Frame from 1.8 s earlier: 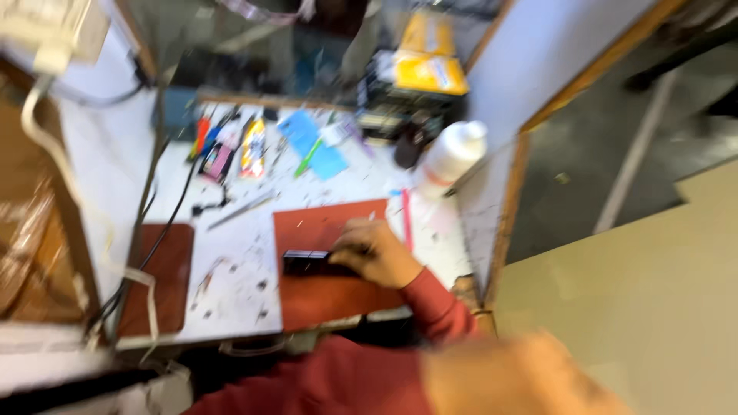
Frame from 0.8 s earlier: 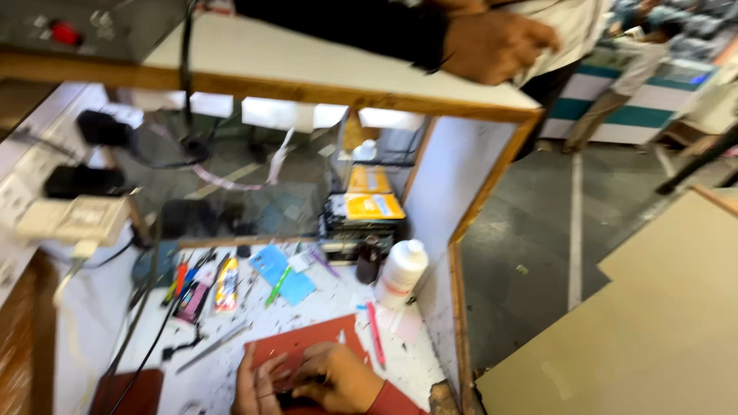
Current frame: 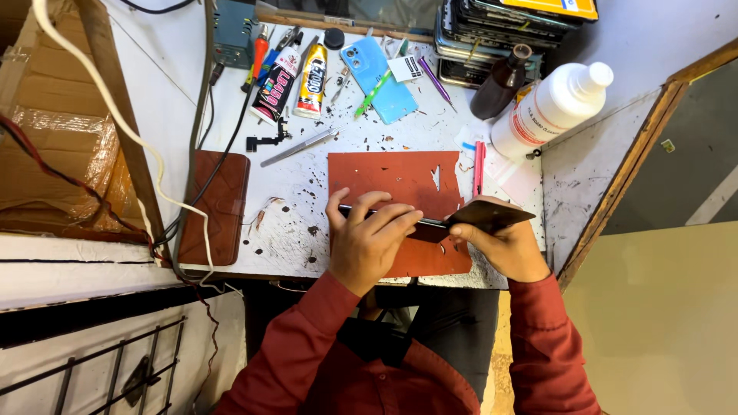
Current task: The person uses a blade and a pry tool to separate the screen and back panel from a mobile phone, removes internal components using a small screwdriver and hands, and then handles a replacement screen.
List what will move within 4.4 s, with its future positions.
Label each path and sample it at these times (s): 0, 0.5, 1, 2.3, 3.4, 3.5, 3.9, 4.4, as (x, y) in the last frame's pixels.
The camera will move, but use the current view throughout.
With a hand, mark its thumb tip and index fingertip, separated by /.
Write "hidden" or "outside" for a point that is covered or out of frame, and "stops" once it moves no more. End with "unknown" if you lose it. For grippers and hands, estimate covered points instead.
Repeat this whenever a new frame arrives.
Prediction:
black pry card with gold lettering: (489, 216) (493, 234) (509, 222) (490, 218) (456, 285) (458, 290) (448, 283) (491, 218)
left hand: (412, 228)/(418, 213) (418, 245)/(416, 230) (426, 245)/(411, 222) (405, 236)/(346, 173) (422, 226)/(351, 155) (419, 232)/(353, 154) (403, 231)/(359, 152) (425, 240)/(374, 151)
right hand: (452, 232)/(451, 224) (458, 236)/(456, 227) (478, 231)/(474, 211) (460, 242)/(453, 232) (433, 273)/(436, 239) (433, 272)/(434, 245) (418, 274)/(425, 250) (452, 223)/(446, 226)

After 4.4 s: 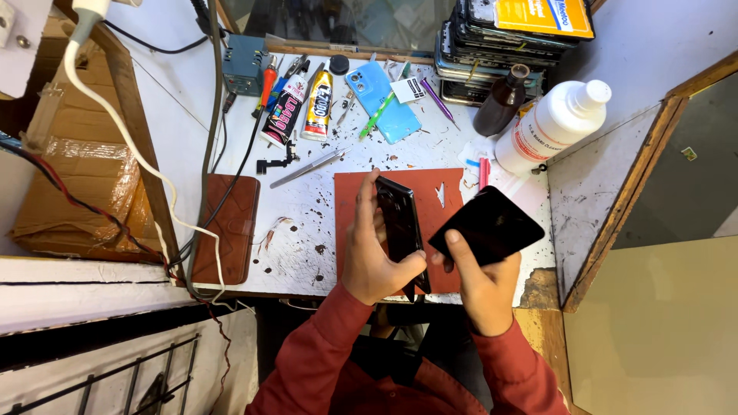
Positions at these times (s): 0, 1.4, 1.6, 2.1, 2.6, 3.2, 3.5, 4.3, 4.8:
black smartphone with round camera: (401, 231) (442, 229) (442, 232) (450, 235) (453, 236) (458, 242) (440, 235) (416, 236) (416, 236)
black pry card with gold lettering: (488, 229) (524, 246) (528, 243) (533, 242) (544, 235) (572, 237) (622, 216) (487, 218) (482, 211)
left hand: (424, 251)/(372, 167) (459, 258)/(415, 169) (459, 258)/(420, 170) (464, 261)/(426, 172) (462, 259)/(428, 174) (475, 274)/(447, 191) (455, 255)/(418, 172) (428, 253)/(400, 179) (428, 249)/(399, 180)
right hand: (450, 235)/(444, 237) (473, 230)/(481, 234) (476, 232)/(482, 235) (477, 231)/(486, 239) (487, 220)/(492, 228) (534, 209)/(553, 219) (551, 216)/(595, 224) (444, 226)/(445, 232) (449, 212)/(453, 216)

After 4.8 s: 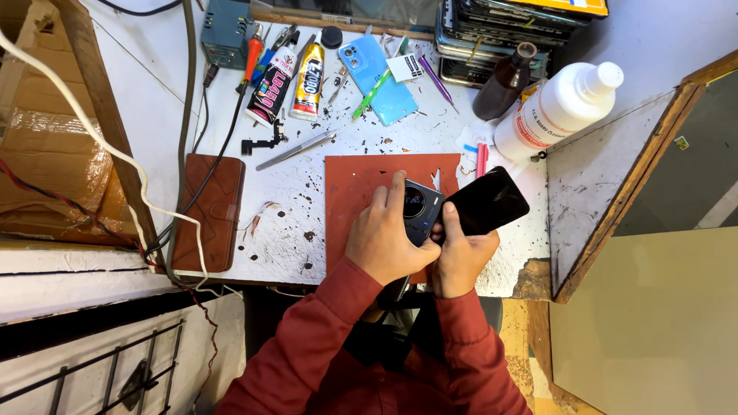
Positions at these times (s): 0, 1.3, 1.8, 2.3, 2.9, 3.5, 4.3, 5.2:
black smartphone with round camera: (415, 228) (412, 234) (412, 233) (391, 227) (410, 224) (409, 242) (391, 291) (391, 293)
black pry card with gold lettering: (484, 203) (476, 192) (477, 194) (526, 207) (472, 252) (436, 216) (521, 259) (483, 279)
left hand: (427, 242)/(398, 169) (421, 253)/(398, 179) (425, 252)/(396, 176) (409, 216)/(379, 158) (414, 202)/(373, 168) (419, 268)/(418, 248) (390, 309)/(388, 287) (381, 297)/(388, 282)
right hand: (449, 204)/(454, 208) (447, 209)/(451, 212) (447, 209)/(449, 210) (494, 201)/(482, 204) (422, 264)/(431, 248) (428, 247)/(429, 224) (514, 270)/(569, 217) (482, 281)/(494, 263)

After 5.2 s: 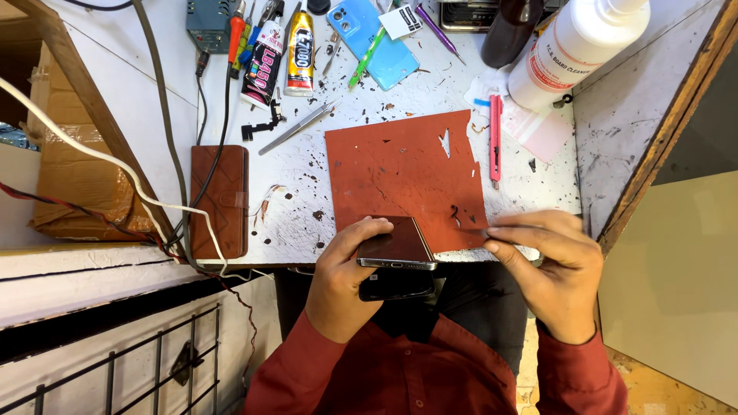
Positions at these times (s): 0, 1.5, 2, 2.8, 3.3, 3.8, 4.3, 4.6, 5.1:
black pry card with gold lettering: (496, 234) (430, 240) hidden hidden hidden hidden hidden hidden hidden
left hand: (388, 262)/(393, 245) (386, 271)/(392, 253) (386, 280)/(390, 247) (383, 272)/(394, 249) (386, 266)/(395, 248) (386, 272)/(393, 250) (390, 272)/(395, 249) (388, 275)/(395, 249) (392, 270)/(400, 248)
right hand: (495, 237)/(507, 217) (435, 237)/(427, 231) (436, 233)/(431, 228) (430, 234)/(424, 229) (428, 232)/(425, 229) (430, 238)/(427, 233) (432, 240)/(429, 233) (440, 246)/(430, 233) (441, 250)/(425, 228)

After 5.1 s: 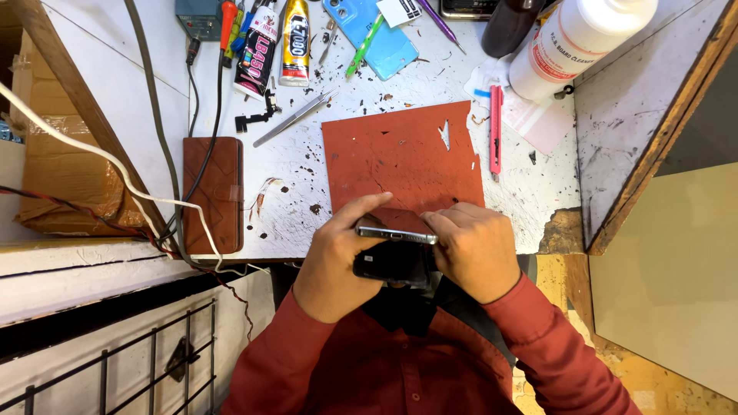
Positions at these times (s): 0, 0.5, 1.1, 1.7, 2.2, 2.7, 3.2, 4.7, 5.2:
black smartphone with round camera: (394, 241) (396, 235) (390, 224) (446, 219) (426, 228) (408, 192) (406, 203) (422, 202) (424, 200)
black pry card with gold lettering: hidden hidden hidden (487, 225) (474, 266) (458, 232) (455, 213) (481, 189) (482, 177)
left hand: (392, 260)/(400, 238) (421, 231)/(379, 221) (423, 232)/(377, 195) (455, 240)/(448, 214) (422, 217)/(379, 153) (395, 188)/(347, 108) (422, 209)/(408, 139) (436, 206)/(424, 159) (437, 200)/(421, 150)
right hand: (442, 239)/(426, 217) (426, 234)/(428, 224) (431, 232)/(438, 232) (468, 241)/(470, 205) (445, 252)/(458, 233) (432, 225)/(442, 197) (471, 162)/(469, 159) (506, 137)/(506, 136) (470, 166)/(474, 161)

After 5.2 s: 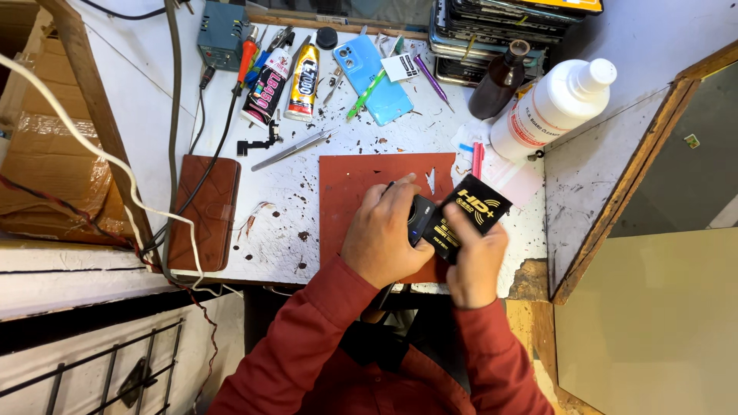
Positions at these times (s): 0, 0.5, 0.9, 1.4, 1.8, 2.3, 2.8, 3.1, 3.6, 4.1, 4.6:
black smartphone with round camera: (413, 234) (413, 235) (406, 230) (405, 229) (405, 229) (402, 233) (404, 235) (397, 235) (393, 225) (389, 225) (390, 217)
black pry card with gold lettering: (466, 218) (469, 200) (458, 195) (455, 187) (449, 190) (444, 194) (417, 172) (432, 172) (444, 150) (454, 152) (454, 152)
left hand: (425, 235)/(414, 189) (426, 237)/(416, 190) (421, 230)/(412, 187) (418, 226)/(407, 185) (415, 234)/(408, 188) (414, 239)/(409, 173) (414, 250)/(413, 157) (416, 246)/(408, 154) (408, 235)/(387, 136) (386, 229)/(379, 127) (381, 205)/(378, 165)
right hand: (455, 207)/(459, 203) (443, 203)/(449, 205) (433, 201)/(434, 207) (433, 192)/(437, 195) (429, 196)/(432, 202) (428, 202)/(430, 197) (411, 186)/(410, 178) (421, 191)/(419, 176) (449, 162)/(484, 128) (373, 271)/(406, 170) (366, 274)/(404, 174)

